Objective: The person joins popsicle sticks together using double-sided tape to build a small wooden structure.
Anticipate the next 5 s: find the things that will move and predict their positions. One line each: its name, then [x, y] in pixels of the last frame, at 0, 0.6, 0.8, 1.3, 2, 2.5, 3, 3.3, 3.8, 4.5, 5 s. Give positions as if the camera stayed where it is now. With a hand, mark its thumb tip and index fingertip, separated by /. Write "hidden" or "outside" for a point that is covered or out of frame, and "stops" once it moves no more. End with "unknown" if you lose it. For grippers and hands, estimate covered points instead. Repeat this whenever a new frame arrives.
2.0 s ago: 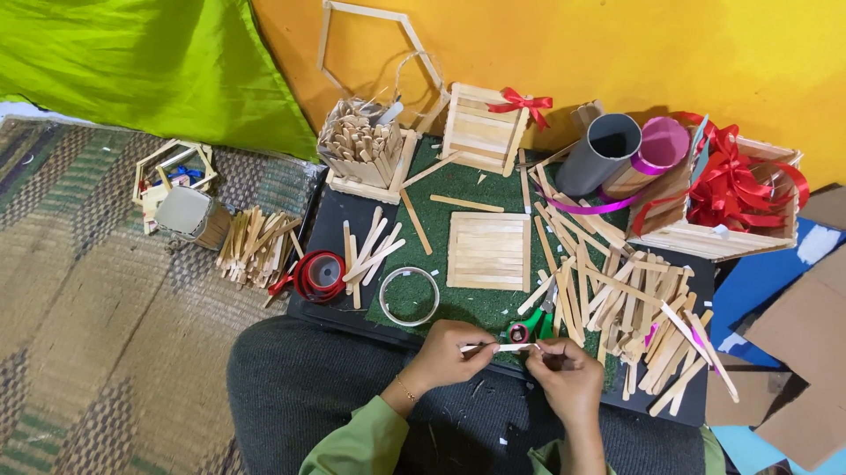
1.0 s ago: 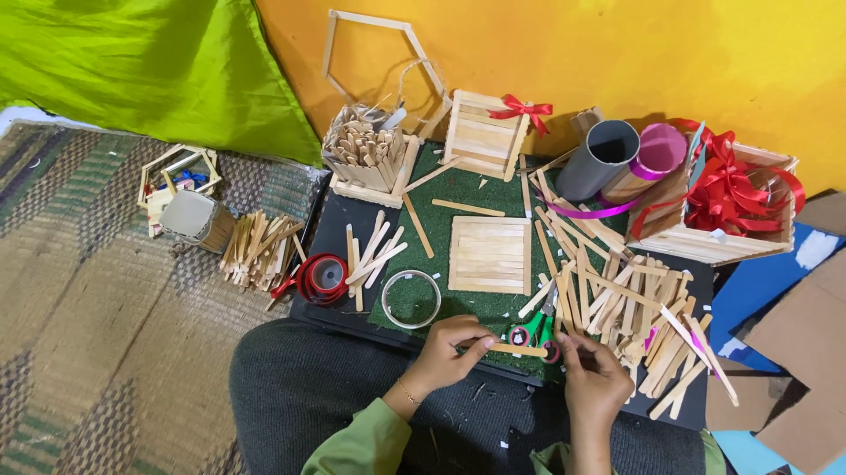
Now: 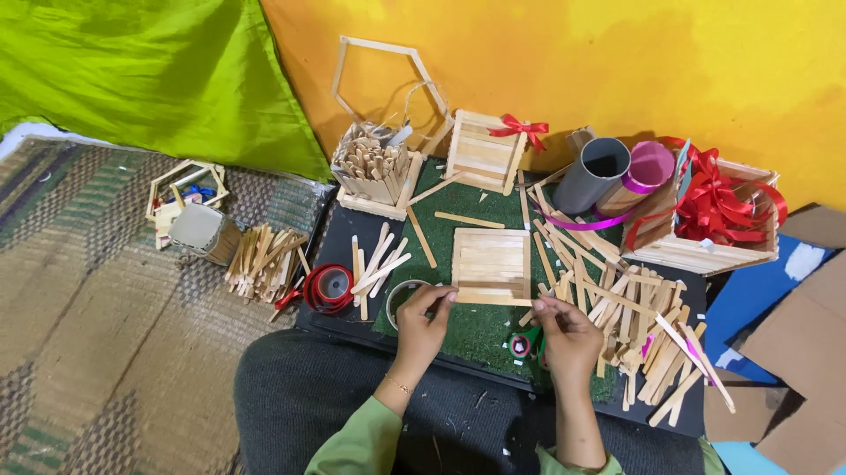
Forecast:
green-handled scissors: [527, 339] [527, 339] [527, 339] [527, 339] [527, 339] [541, 342] [539, 341] [592, 336] [613, 311] [595, 323] [593, 336]
left hand: [451, 293]/[457, 291] [453, 299]/[456, 290] [452, 300]/[455, 290] [452, 300]/[454, 294] [437, 291]/[441, 283] [429, 334]/[429, 318] [424, 334]/[433, 323] stops
right hand: [540, 303]/[546, 298] [534, 309]/[532, 294] [531, 309]/[529, 294] [529, 309]/[528, 295] [544, 314]/[542, 292] [532, 344]/[562, 329] [534, 358]/[548, 333] [590, 347]/[608, 331] [565, 342]/[577, 324] [583, 323]/[593, 322] [568, 322]/[578, 323]

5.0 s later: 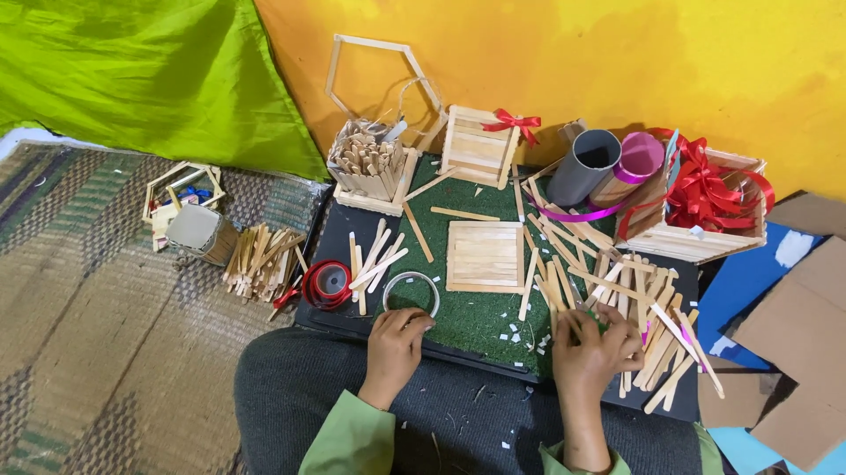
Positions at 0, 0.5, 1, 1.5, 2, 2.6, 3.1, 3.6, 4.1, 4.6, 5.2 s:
wooden popsicle stick: hidden hidden hidden [541, 281] [552, 282] [592, 277] [673, 277] [674, 276] [629, 290] [602, 284] [594, 308]
left hand: [420, 331]/[431, 323] [420, 332]/[431, 323] [419, 331]/[429, 321] [415, 330]/[426, 321] [415, 331]/[426, 322] [417, 333]/[427, 324] [417, 334]/[427, 324] [416, 331]/[426, 323] [421, 327]/[425, 303] [448, 347]/[450, 331] [561, 291]/[573, 285]
right hand: [561, 314]/[571, 314] [567, 305]/[576, 293] [576, 293]/[577, 290] [544, 301]/[546, 287] [552, 298]/[566, 282] [637, 298]/[633, 285] [675, 282]/[670, 283] [678, 288]/[666, 288] [639, 294]/[626, 278] [600, 299]/[602, 301] [598, 318]/[592, 313]

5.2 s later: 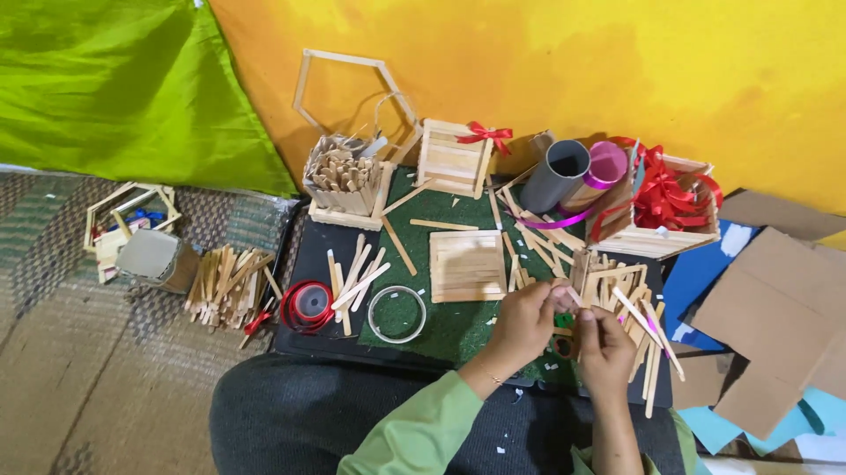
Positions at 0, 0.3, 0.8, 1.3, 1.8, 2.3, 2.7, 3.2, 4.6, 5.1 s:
wooden popsicle stick: [582, 307] [571, 320] [509, 346] [502, 351] [498, 358] [506, 348] [509, 349] [514, 334] [504, 268] [503, 267]
wooden popsicle stick: hidden [513, 321] [496, 311] [479, 301] [462, 291] [460, 321] stops
left hand: [557, 295]/[567, 288] [523, 300]/[521, 280] [485, 312]/[481, 286] [485, 321]/[485, 317] [471, 323]/[481, 311] [473, 364]/[474, 354] [490, 394]/[496, 388] [472, 394]/[481, 401] [450, 372]/[463, 353] [450, 372]/[462, 353]
right hand: [586, 317]/[579, 312] [574, 325]/[563, 323] [511, 348]/[508, 339] [502, 355]/[496, 349] [499, 356]/[492, 349] [505, 352]/[505, 339] [505, 352]/[506, 343] [517, 336]/[516, 325] [509, 273]/[511, 268] [508, 274]/[508, 270]

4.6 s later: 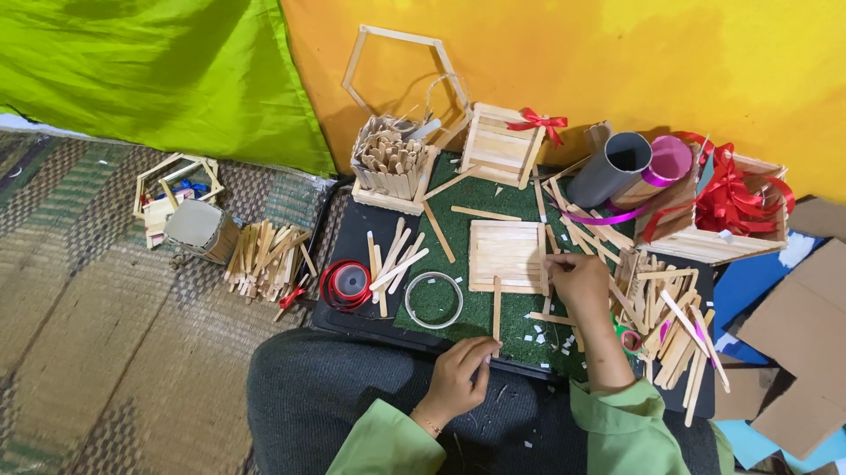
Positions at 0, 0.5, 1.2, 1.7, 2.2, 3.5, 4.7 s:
square popsicle-stick panel: [508, 256] [508, 256] [508, 256] [504, 257] [511, 254] [566, 287] [567, 297]
wooden popsicle stick: [497, 314] [497, 314] [497, 314] [497, 314] [503, 322] [551, 349] [551, 349]
left hand: [485, 362]/[500, 344] [485, 361]/[499, 344] [482, 362]/[498, 344] [484, 365]/[499, 347] [489, 364]/[502, 345] [534, 263]/[539, 246] [540, 283]/[538, 269]
right hand: [549, 265]/[551, 261] [547, 266]/[547, 262] [548, 272]/[553, 257] [533, 287]/[548, 280] [547, 271]/[557, 269] [606, 285]/[589, 271] [609, 286]/[592, 279]

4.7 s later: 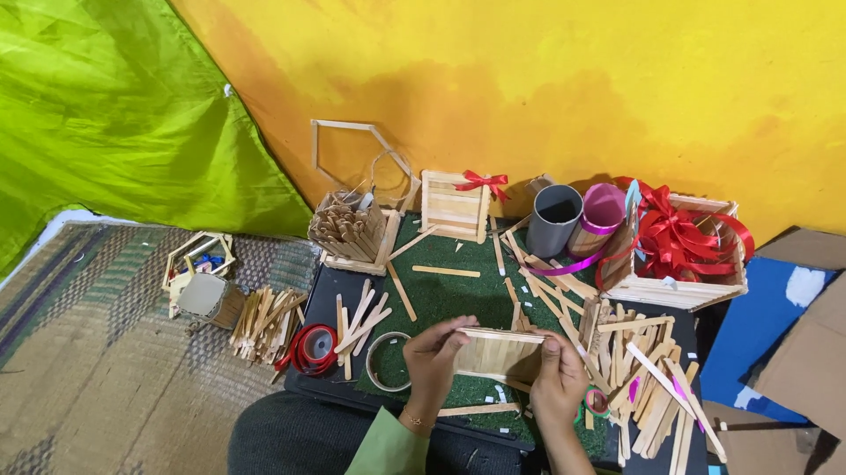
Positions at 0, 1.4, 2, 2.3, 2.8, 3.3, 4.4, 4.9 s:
square popsicle-stick panel: [500, 354] [461, 359] [476, 320] [470, 327] stops
wooden popsicle stick: [477, 409] [477, 409] [477, 409] [477, 406] [454, 390] [460, 380] [474, 388] [474, 388]
left hand: [470, 339]/[467, 325] [433, 331]/[444, 326] [407, 346]/[410, 329] [448, 429]/[457, 408] [414, 392]/[424, 380] [425, 397]/[427, 390] [480, 279]/[498, 281] [488, 282]/[483, 284]
right hand: [548, 341]/[536, 333] [503, 373]/[495, 357] [513, 348]/[523, 326] [530, 358]/[531, 334] [501, 402]/[494, 393] [507, 371]/[504, 365] [512, 344]/[524, 338] [512, 346]/[518, 343]

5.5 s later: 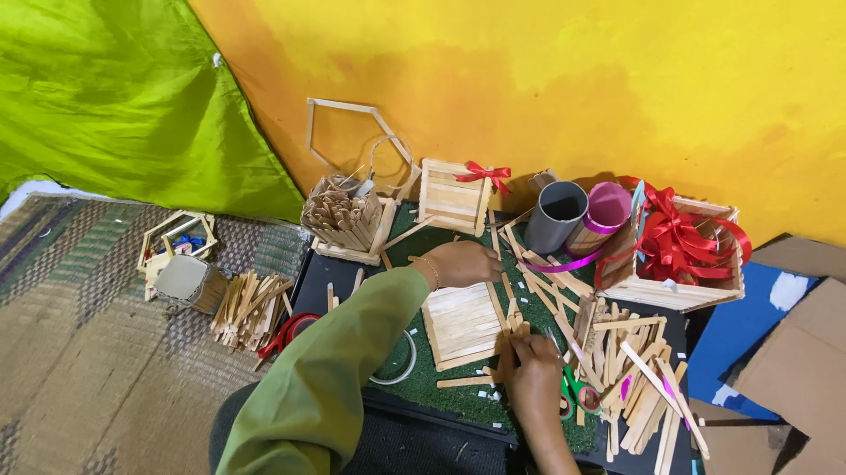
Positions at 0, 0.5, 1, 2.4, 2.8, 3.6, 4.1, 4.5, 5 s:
green-handled scissors: [575, 384] [575, 384] [575, 384] [575, 384] [570, 382] [571, 369] [576, 313] [553, 310] [505, 363]
white double-sided tape roll: [398, 356] [398, 356] [398, 356] [379, 410] [375, 429] [389, 424] [379, 425] [379, 420] [410, 385]
wooden popsicle stick: [515, 393] [515, 393] [515, 393] [515, 393] [515, 393] [572, 425] [542, 414] [516, 405] [482, 393]
left hand: [486, 276]/[491, 277] [489, 272]/[485, 275] [481, 274]/[488, 277] [401, 423]/[402, 407] [390, 424]/[393, 410] [412, 422]/[416, 418] [407, 424]/[410, 421] [404, 420]/[409, 416] [466, 401]/[440, 362]
right hand: [505, 340]/[512, 338] [508, 343]/[512, 340] [515, 352]/[523, 342] [423, 430]/[425, 418] [581, 419]/[590, 403] [569, 402]/[587, 363] [602, 336]/[587, 291] [578, 330]/[573, 295] [502, 386]/[499, 347]

